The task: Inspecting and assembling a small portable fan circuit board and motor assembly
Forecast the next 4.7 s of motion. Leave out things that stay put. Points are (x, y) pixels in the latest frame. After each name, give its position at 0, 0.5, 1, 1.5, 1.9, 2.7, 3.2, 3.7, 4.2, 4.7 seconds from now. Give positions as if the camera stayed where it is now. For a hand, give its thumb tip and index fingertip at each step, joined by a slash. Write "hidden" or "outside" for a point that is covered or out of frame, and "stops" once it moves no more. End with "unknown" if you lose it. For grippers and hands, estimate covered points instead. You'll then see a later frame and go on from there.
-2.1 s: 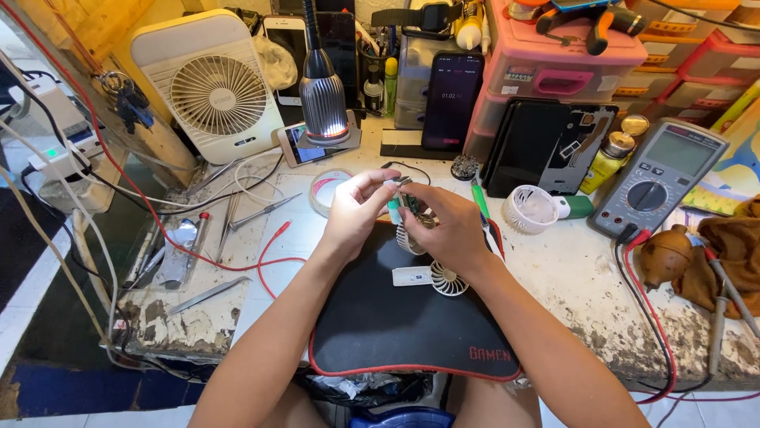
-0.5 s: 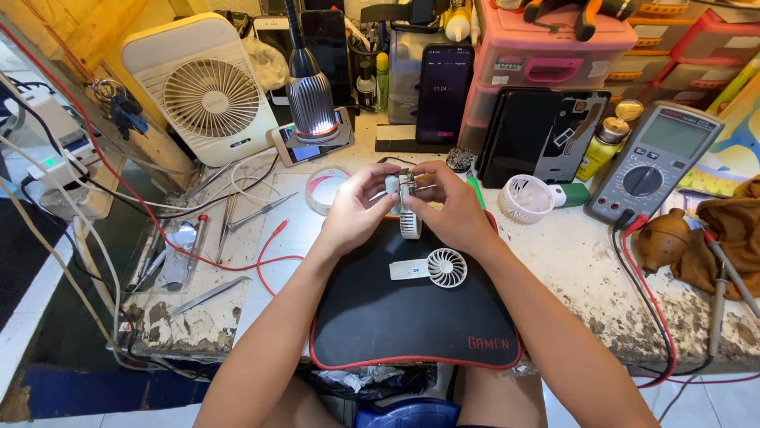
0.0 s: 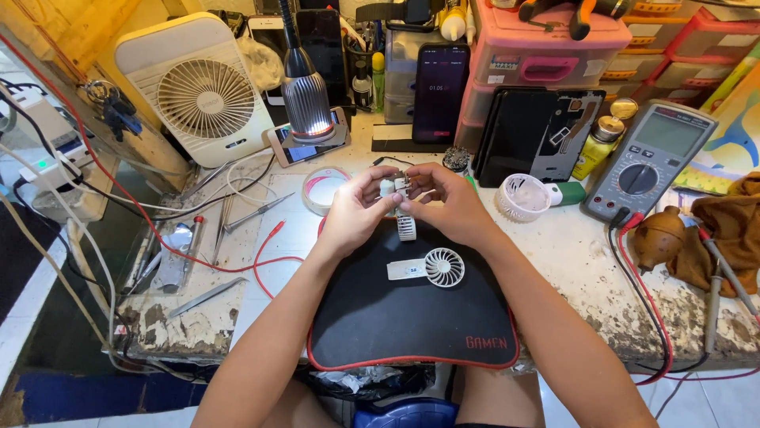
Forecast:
white mini fan body with circuit board, motor and battery: (403, 207) (380, 192) (383, 196) (390, 196) (384, 196) (388, 205) (390, 208) stops
white mini fan cover with round grille and handle: (427, 269) (421, 271) (449, 203) (407, 192) (405, 189) (402, 193) (399, 193) (400, 196) (399, 193) (399, 190)
left hand: (400, 198)/(396, 167) (374, 178)/(366, 150) (380, 182)/(373, 158) (384, 183)/(379, 156) (379, 182)/(377, 155) (384, 183)/(383, 161) (382, 182)/(380, 166) stops
right hand: (402, 207)/(405, 172) (413, 285)/(401, 252) (430, 180)/(429, 182) (398, 199)/(397, 179) (397, 196)/(400, 170) (391, 199)/(395, 171) stops

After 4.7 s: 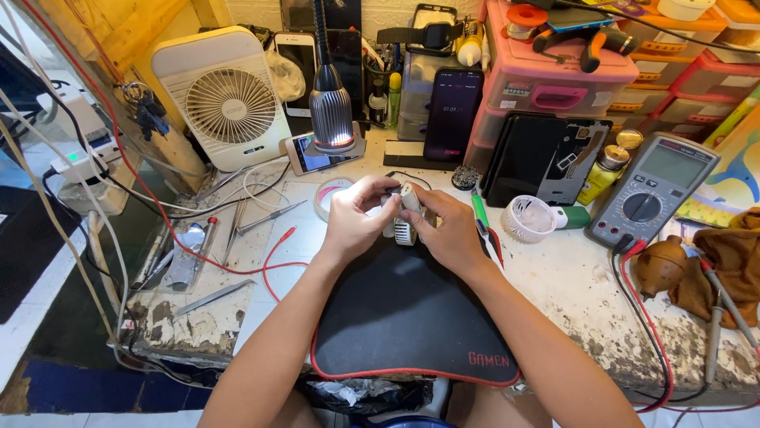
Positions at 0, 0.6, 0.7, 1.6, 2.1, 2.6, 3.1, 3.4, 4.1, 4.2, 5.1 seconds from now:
white mini fan body with circuit board, motor and battery: (401, 224) (403, 225) (402, 225) (403, 227) (405, 226) (405, 228) (406, 230) (409, 226) (411, 228) (410, 229) (419, 236)
white mini fan cover with round grille and handle: (411, 203) (415, 203) (413, 204) (414, 208) (415, 207) (416, 208) (417, 209) (439, 198) (435, 211) stops
left hand: (396, 198)/(397, 182) (401, 202)/(400, 184) (401, 202)/(400, 185) (403, 203)/(403, 186) (403, 204)/(403, 186) (402, 203)/(403, 187) (401, 201)/(403, 187) (400, 200)/(402, 185) (404, 200)/(406, 185) (404, 201)/(407, 184) (408, 211)/(410, 190)
right hand: (402, 213)/(407, 183) (408, 216)/(407, 188) (408, 215)/(407, 188) (409, 219)/(406, 192) (410, 217)/(407, 188) (409, 219)/(407, 190) (412, 217)/(411, 188) (424, 202)/(419, 185) (417, 201)/(418, 201) (419, 199)/(419, 202) (425, 203)/(426, 207)

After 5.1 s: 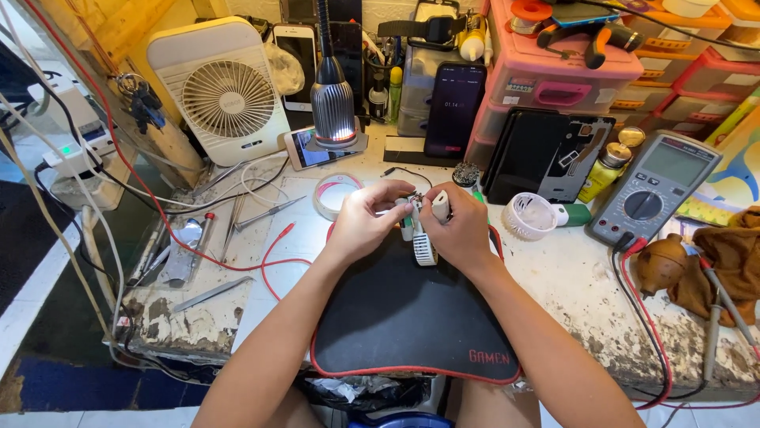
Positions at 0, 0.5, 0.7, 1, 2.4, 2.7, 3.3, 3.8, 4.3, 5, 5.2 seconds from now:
white mini fan body with circuit board, motor and battery: (420, 234) (419, 235) (420, 233) (421, 231) (417, 224) (413, 220) stops
white mini fan cover with round grille and handle: (442, 210) (444, 209) (446, 207) (448, 205) (445, 209) (441, 208) (433, 206) (426, 204) (431, 198) (440, 203) (429, 203)
left hand: (410, 209)/(412, 187) (410, 207)/(417, 198) (410, 207)/(417, 199) (407, 207)/(413, 198) (405, 202)/(407, 189) stops
right hand: (427, 201)/(428, 204) (422, 200)/(426, 205) (421, 201)/(427, 202) (422, 202)/(427, 200) (432, 207)/(425, 197) (431, 212)/(436, 168) (429, 211)/(437, 163) (422, 208)/(425, 166) (432, 200)/(437, 158) (440, 193)/(435, 169) (421, 208)/(424, 177)

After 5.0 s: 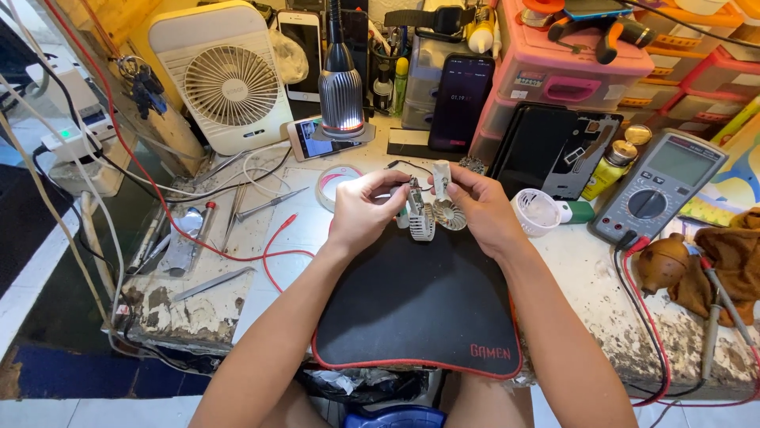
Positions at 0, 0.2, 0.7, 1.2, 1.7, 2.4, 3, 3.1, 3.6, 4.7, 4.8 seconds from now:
white mini fan cover with round grille and handle: (445, 197) (435, 197) (427, 199) (426, 201) (426, 197) (428, 198) (428, 198) stops
right hand: (447, 187)/(441, 163) (427, 202)/(431, 171) (419, 205)/(423, 175) (417, 206)/(421, 176) (421, 204)/(422, 174) (423, 204)/(423, 175) (422, 207)/(422, 180) stops

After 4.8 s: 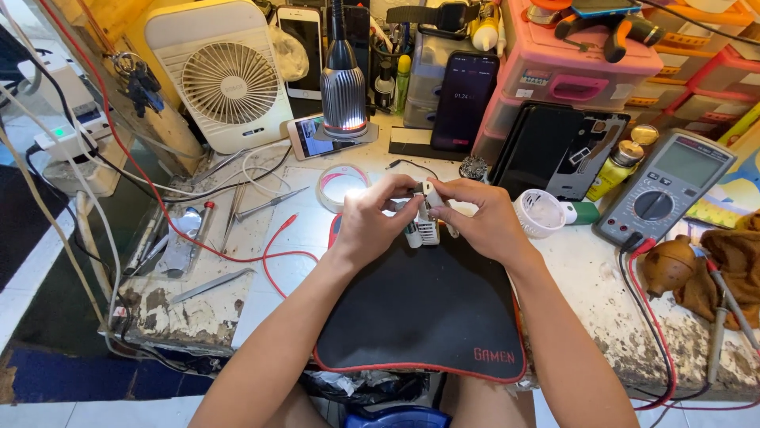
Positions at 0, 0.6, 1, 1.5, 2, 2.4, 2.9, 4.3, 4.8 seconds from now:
right hand: (428, 210)/(427, 179) (431, 211)/(429, 177) (428, 210)/(426, 181) (430, 211)/(430, 179) (429, 210)/(430, 178) (428, 211)/(429, 181) (433, 228)/(425, 180) (434, 205)/(422, 175) (432, 202)/(414, 178)

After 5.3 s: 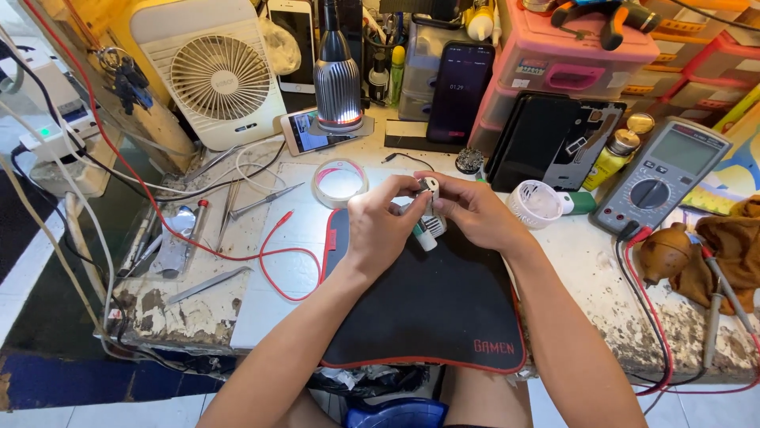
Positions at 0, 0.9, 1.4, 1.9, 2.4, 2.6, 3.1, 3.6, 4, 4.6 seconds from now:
left hand: (424, 194)/(418, 186) (423, 194)/(420, 177) (416, 201)/(416, 194) (414, 199)/(418, 199) (414, 200)/(417, 197) (411, 196)/(414, 196) (413, 190)/(415, 191) (418, 192)/(412, 192) (419, 193)/(412, 189) (423, 208)/(424, 202)
right hand: (432, 202)/(415, 175) (417, 211)/(414, 170) stops

